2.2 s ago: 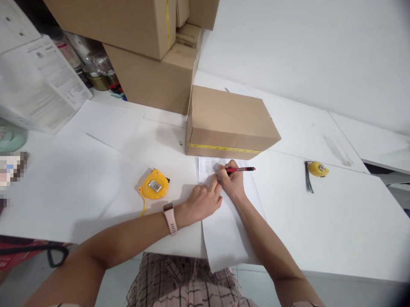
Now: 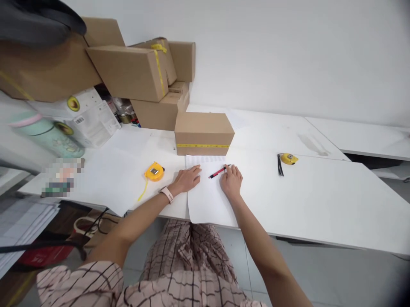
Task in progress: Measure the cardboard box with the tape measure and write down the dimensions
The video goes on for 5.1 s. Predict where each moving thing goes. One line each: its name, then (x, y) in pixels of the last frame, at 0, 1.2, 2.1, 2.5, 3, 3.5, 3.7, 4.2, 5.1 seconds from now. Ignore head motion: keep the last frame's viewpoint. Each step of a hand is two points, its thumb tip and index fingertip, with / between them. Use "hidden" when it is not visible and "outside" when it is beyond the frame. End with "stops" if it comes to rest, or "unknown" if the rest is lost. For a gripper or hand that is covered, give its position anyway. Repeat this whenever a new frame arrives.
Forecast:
orange-yellow tape measure with yellow strap: (154, 171) (154, 171) (154, 171) (154, 171) (156, 173) (159, 169) (159, 170) (157, 170) (185, 130)
left hand: (198, 177)/(201, 171) (194, 179)/(191, 172) (192, 178)/(190, 170) (192, 178)/(190, 170) (163, 176)/(160, 165) (161, 178)/(153, 165) (161, 178)/(153, 165) (159, 170)/(158, 163) (181, 119)/(189, 127)
right hand: (226, 174)/(225, 165) (224, 170)/(224, 169) (228, 162)/(228, 163) (227, 161)/(228, 163) (235, 159)/(235, 160) (244, 175)/(243, 173) (244, 174)/(245, 172) (246, 169)/(245, 170) (199, 125)/(204, 127)

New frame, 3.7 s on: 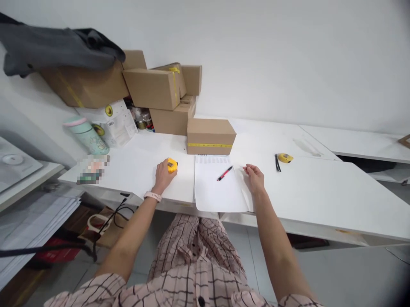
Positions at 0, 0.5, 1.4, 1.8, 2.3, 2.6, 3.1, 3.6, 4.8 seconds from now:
orange-yellow tape measure with yellow strap: (172, 165) (171, 164) (196, 130) (168, 119) (166, 122) (172, 123) (177, 124) (179, 119) (216, 140)
left hand: (175, 170)/(168, 159) (175, 161)/(173, 156) (196, 119)/(201, 126) (169, 110)/(172, 113) (168, 113)/(170, 116) (173, 114)/(176, 117) (178, 114)/(180, 119) (180, 116)/(185, 116) (216, 127)/(216, 134)
right hand: (247, 166)/(247, 166) (248, 160)/(247, 163) (209, 123)/(213, 125) (237, 117)/(242, 117) (230, 124)/(232, 125) (226, 123)/(228, 128) (226, 124)/(231, 128) (230, 110)/(231, 117) (205, 116)/(210, 119)

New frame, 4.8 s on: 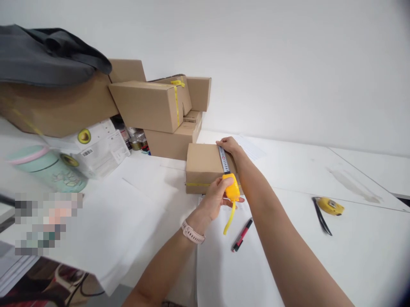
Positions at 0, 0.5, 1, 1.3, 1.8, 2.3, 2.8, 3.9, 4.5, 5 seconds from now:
small cardboard box with yellow tape: (209, 168) (209, 168) (228, 176) (238, 181) (230, 177) (227, 177) (227, 175) (227, 176) (230, 181) (219, 179)
orange-yellow tape measure with yellow strap: (231, 188) (182, 193) (184, 179) (191, 180) (245, 233) (257, 243) (260, 244) (256, 257) (180, 218) (181, 198)
left hand: (235, 178)/(233, 182) (189, 191)/(183, 179) (189, 179)/(186, 169) (197, 178)/(192, 169) (254, 236)/(245, 217) (268, 248)/(255, 225) (271, 250)/(257, 227) (269, 267)/(253, 237) (186, 215)/(181, 202) (185, 199)/(181, 187)
right hand: (215, 144)/(221, 146) (265, 148)/(253, 154) unknown

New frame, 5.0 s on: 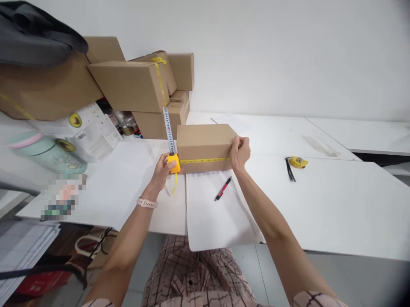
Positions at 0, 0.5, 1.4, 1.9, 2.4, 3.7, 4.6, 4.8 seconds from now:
orange-yellow tape measure with yellow strap: (174, 164) (174, 167) (196, 204) (200, 200) stops
red and black pen: (223, 189) (223, 189) (220, 190) (226, 192) (226, 183) (219, 171) stops
left hand: (177, 163)/(173, 157) (180, 178)/(176, 159) (195, 217)/(206, 188) (200, 213)/(209, 193) (204, 215)/(211, 192) (206, 200)/(207, 193) stops
right hand: (238, 136)/(236, 141) (241, 144)/(243, 144) (215, 181)/(220, 189) (224, 188)/(223, 188) (218, 177)/(221, 183) (205, 170)/(211, 174) stops

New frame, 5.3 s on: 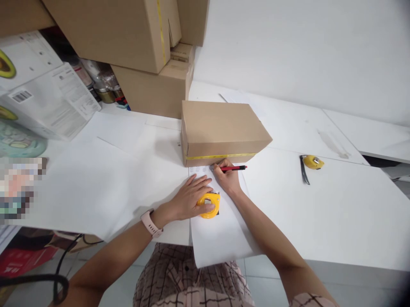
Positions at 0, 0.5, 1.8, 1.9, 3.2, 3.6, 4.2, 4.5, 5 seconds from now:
orange-yellow tape measure with yellow strap: (209, 205) (209, 204) hidden hidden (208, 204) (208, 202) (226, 194) (178, 118) (146, 107)
red and black pen: (231, 168) (232, 168) (232, 168) (232, 168) (250, 197) (243, 208) stops
right hand: (215, 164)/(221, 171) (215, 165)/(222, 171) (216, 165)/(222, 171) (216, 165)/(223, 171) (241, 186)/(237, 182) (248, 193)/(237, 184) (257, 188)/(252, 190) (309, 101)/(304, 121) (255, 113)/(256, 120)

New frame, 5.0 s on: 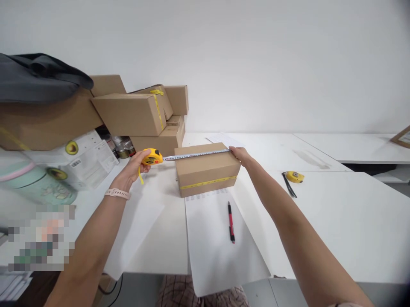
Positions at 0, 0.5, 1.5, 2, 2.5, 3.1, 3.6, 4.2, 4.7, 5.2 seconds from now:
small cardboard box with yellow tape: (207, 170) (207, 170) (207, 170) (207, 170) (207, 170) (207, 170) (206, 166) (203, 158) stops
orange-yellow tape measure with yellow strap: (152, 157) (153, 160) (158, 160) (221, 198) (221, 185) (184, 191) (166, 172) (211, 199) (219, 205) (221, 205)
left hand: (152, 151)/(152, 154) (155, 154)/(155, 157) (159, 155)/(159, 157) (230, 195)/(224, 192) (228, 176)/(224, 178) (196, 193)/(184, 182) (174, 168)/(167, 166) (219, 200)/(213, 191) (229, 208)/(221, 197) (231, 212)/(221, 197)
right hand: (228, 148)/(230, 153) (222, 149)/(229, 155) (225, 146)/(231, 153) (201, 138)/(204, 145) (198, 143)/(203, 148) (232, 131)/(225, 139) (221, 142)/(222, 149) (217, 134)/(215, 144) (209, 133)/(213, 144) (209, 133)/(214, 144)

